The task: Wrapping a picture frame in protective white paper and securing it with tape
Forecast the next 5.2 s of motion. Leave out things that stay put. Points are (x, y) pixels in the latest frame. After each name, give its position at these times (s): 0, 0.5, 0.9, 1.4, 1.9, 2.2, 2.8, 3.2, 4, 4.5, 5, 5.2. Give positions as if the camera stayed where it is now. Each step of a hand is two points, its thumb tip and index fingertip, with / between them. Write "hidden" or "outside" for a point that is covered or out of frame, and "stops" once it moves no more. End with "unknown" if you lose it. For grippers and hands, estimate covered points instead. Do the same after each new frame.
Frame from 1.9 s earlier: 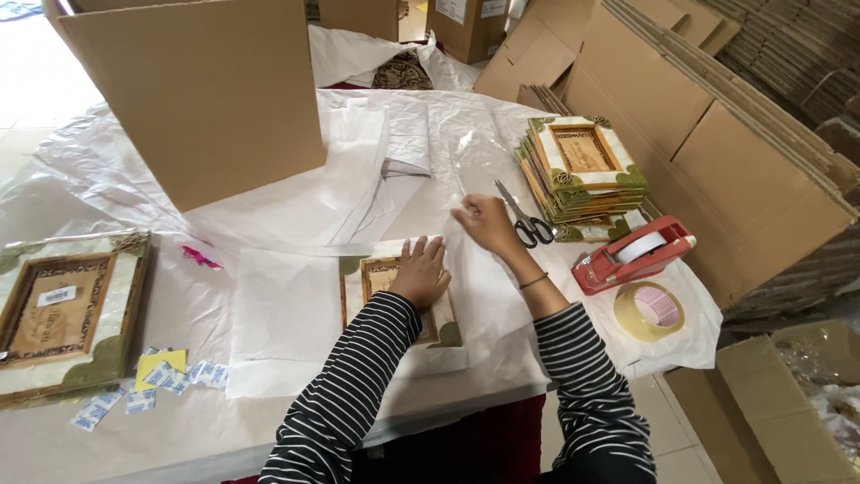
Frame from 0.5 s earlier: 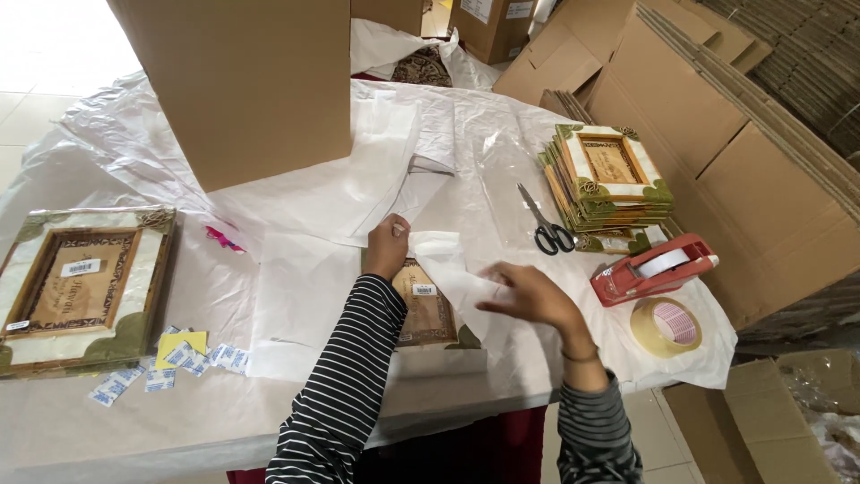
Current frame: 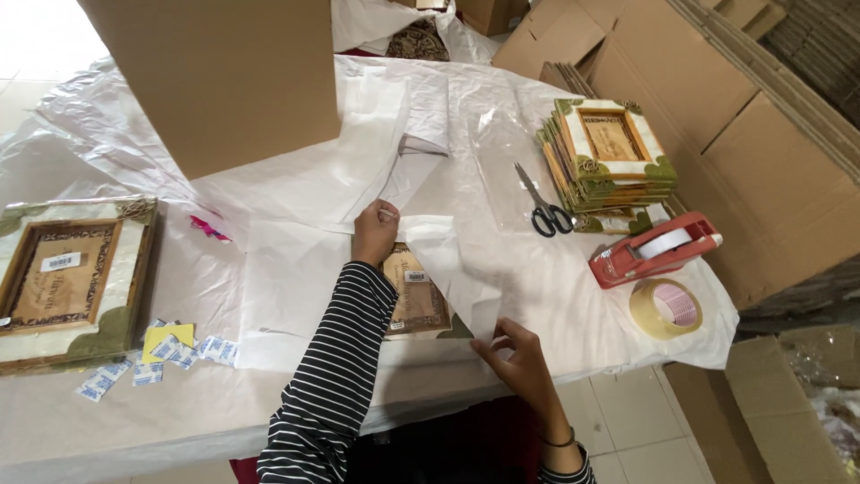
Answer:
left hand: (394, 218)/(397, 217) (395, 217)/(397, 217) (395, 215)/(394, 215) (405, 218)/(397, 214) (398, 213)/(394, 222) (393, 210)/(386, 228) (387, 211)/(388, 224) (388, 212)/(390, 218) (416, 239)/(402, 218) (378, 228)/(380, 228) (371, 236)/(377, 238) (369, 240)/(375, 242)
right hand: (474, 339)/(492, 345) (481, 343)/(496, 349) (477, 347)/(482, 348) (452, 346)/(446, 331) (430, 345)/(423, 333) (422, 349)/(416, 337) (414, 372)/(409, 351) (417, 257)/(439, 222) (410, 258)/(418, 219) (409, 243)/(420, 218) (404, 248)/(410, 221) (399, 257)/(400, 228)

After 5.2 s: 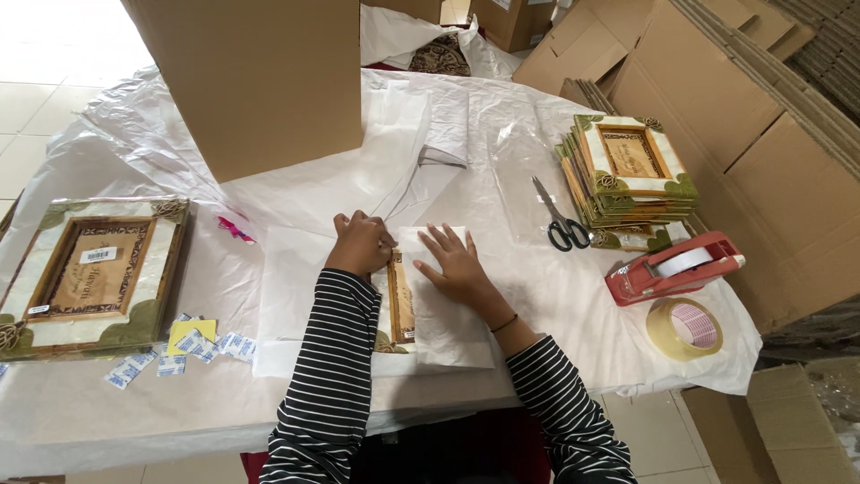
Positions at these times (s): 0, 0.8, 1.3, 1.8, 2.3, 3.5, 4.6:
left hand: (386, 246)/(392, 248) (395, 237)/(408, 228) (395, 239)/(408, 229) (395, 234)/(407, 234) (403, 237)/(406, 234) (411, 255)/(413, 229) (415, 358)/(400, 351)
right hand: (414, 264)/(417, 235) (402, 264)/(402, 240) (404, 253)/(408, 254) (403, 256)/(407, 258) (426, 239)/(427, 230) (441, 250)/(440, 226) (430, 314)/(427, 278)

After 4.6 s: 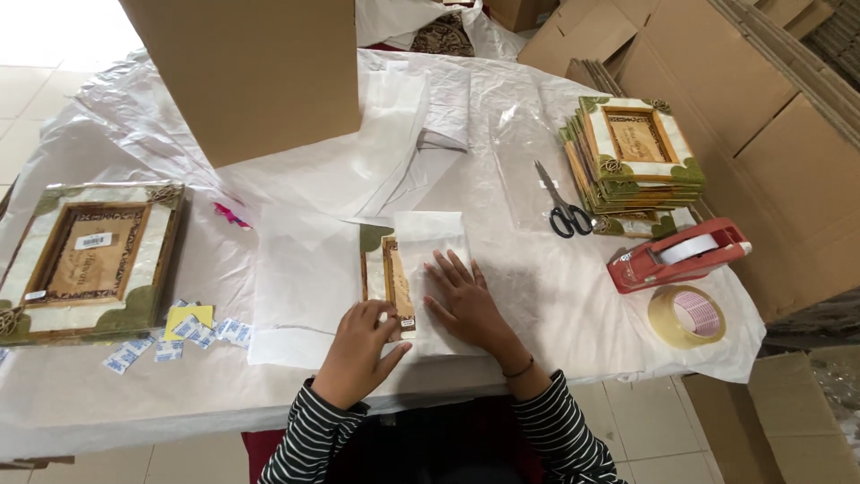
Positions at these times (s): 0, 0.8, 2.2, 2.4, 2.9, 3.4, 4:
small cream and green picture frame: (415, 278) (414, 282) (450, 303) (464, 305) (456, 295) (448, 287) (448, 286)
white wrapping paper sheet: (364, 284) (369, 286) (421, 283) (440, 285) (453, 269) (446, 263) (446, 264)
left hand: (410, 343)/(395, 336) (402, 336)/(405, 323) (414, 387)/(414, 360) (422, 373)/(408, 352) (389, 307)/(378, 290) (372, 286)/(367, 277) (373, 278)/(367, 278)
right hand: (427, 299)/(424, 263) (400, 266)/(393, 248) (462, 251)/(460, 245) (486, 260)/(483, 254) (511, 266)/(524, 260) (512, 281)/(509, 277) (510, 266)/(518, 274)

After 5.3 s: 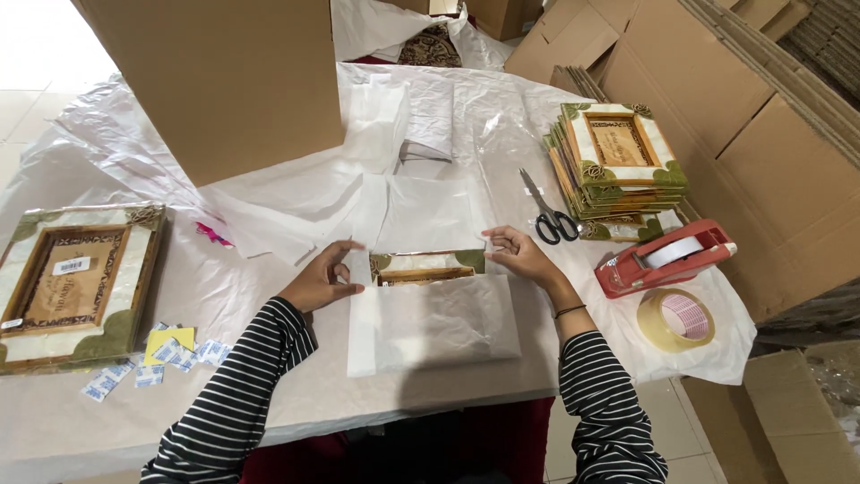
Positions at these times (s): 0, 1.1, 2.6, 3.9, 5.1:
right hand: (487, 259)/(484, 233) (491, 254)/(483, 252) (478, 257)/(479, 259) (478, 286)/(482, 250) (474, 286)/(478, 231)

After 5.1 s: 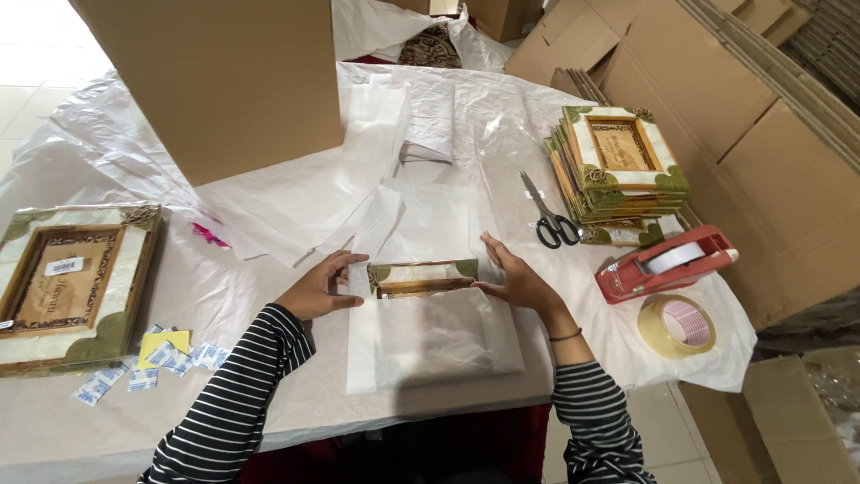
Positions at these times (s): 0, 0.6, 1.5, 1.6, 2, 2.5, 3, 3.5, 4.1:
right hand: (476, 288)/(481, 233) (470, 246)/(478, 226) (466, 208)/(463, 204) (464, 206)/(460, 199) (476, 213)/(485, 217) (485, 255)/(484, 249) (483, 264)/(482, 256) (476, 261)/(476, 253) (490, 287)/(491, 255)

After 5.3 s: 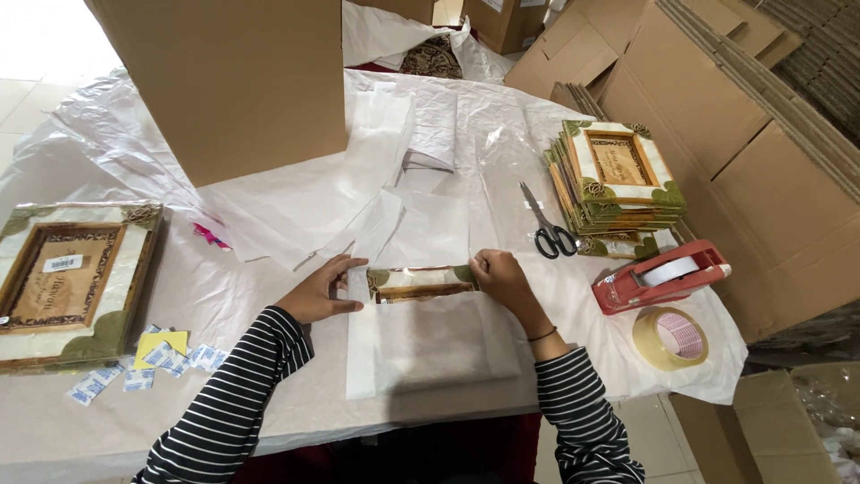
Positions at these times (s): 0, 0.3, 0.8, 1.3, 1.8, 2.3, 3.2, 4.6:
white wrapping paper sheet: (430, 292) (429, 291) (429, 291) (429, 292) (428, 292) (427, 291) (427, 292) (431, 324)
left hand: (363, 309)/(366, 262) (362, 309)/(366, 263) (362, 309)/(366, 263) (362, 309)/(365, 264) (361, 308)/(365, 263) (361, 308)/(365, 263) (362, 309)/(367, 265) (357, 309)/(376, 299)
right hand: (471, 262)/(478, 272) (473, 266)/(476, 273) (474, 271)/(474, 262) (473, 271)/(482, 255) (469, 271)/(469, 260) (471, 272)/(471, 260) (469, 273)/(468, 258) (487, 289)/(484, 284)

